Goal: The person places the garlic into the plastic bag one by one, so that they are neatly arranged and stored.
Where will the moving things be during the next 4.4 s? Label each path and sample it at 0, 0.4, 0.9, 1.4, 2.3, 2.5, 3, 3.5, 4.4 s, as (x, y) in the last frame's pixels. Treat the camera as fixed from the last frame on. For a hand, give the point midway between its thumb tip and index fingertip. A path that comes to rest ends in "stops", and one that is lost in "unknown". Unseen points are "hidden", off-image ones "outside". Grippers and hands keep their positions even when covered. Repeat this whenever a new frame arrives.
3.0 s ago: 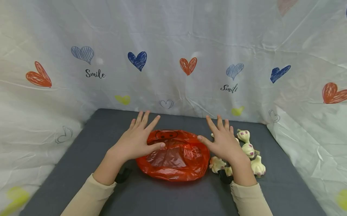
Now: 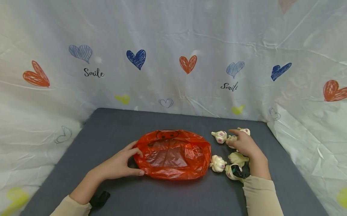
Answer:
white garlic bulb: (232, 141) (232, 141) (231, 142) (230, 141) (232, 134) (231, 132) (227, 129) (218, 127) (205, 126)
right hand: (226, 136) (227, 139) (228, 140) (228, 139) (230, 131) (230, 129) (226, 126) (218, 124) (205, 124)

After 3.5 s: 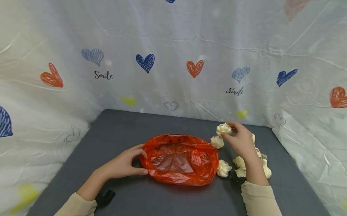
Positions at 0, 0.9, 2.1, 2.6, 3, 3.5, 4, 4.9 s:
white garlic bulb: (224, 130) (211, 128) (189, 125) (177, 128) (173, 132) (166, 138) (163, 143) (163, 147)
right hand: (223, 128) (211, 127) (188, 124) (176, 129) (172, 132) (165, 138) (162, 142) (161, 147)

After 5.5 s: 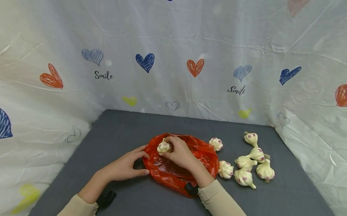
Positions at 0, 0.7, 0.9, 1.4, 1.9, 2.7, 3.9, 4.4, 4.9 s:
right hand: (161, 148) (161, 146) (162, 145) (167, 139) (175, 133) (192, 126) (207, 129) (209, 132) (212, 135)

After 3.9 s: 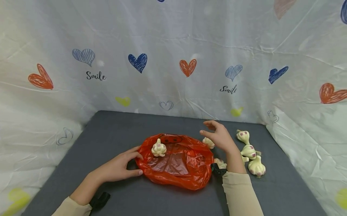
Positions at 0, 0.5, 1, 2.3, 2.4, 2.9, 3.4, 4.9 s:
right hand: (201, 128) (203, 131) (205, 134) (206, 141) (205, 141) (207, 143) (207, 144) (209, 139)

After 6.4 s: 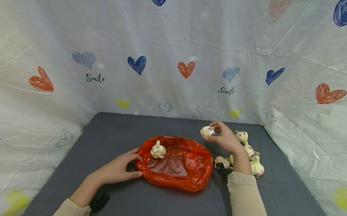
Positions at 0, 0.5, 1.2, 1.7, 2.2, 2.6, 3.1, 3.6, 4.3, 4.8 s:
white garlic bulb: (207, 133) (205, 131) (200, 130) (195, 131) (190, 132) (188, 133) (185, 136) (179, 140) (174, 145) (171, 148)
right hand: (206, 132) (203, 131) (199, 130) (193, 131) (189, 131) (187, 132) (183, 134) (177, 139) (171, 145) (169, 148)

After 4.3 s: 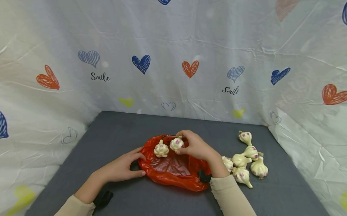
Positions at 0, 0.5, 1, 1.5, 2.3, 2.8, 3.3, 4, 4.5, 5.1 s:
white garlic bulb: (177, 144) (174, 148) (173, 150) (172, 151) (173, 150) stops
right hand: (174, 145) (172, 148) (170, 150) (169, 150) (169, 149) (170, 148) (173, 145) (180, 138) (188, 133) (201, 128)

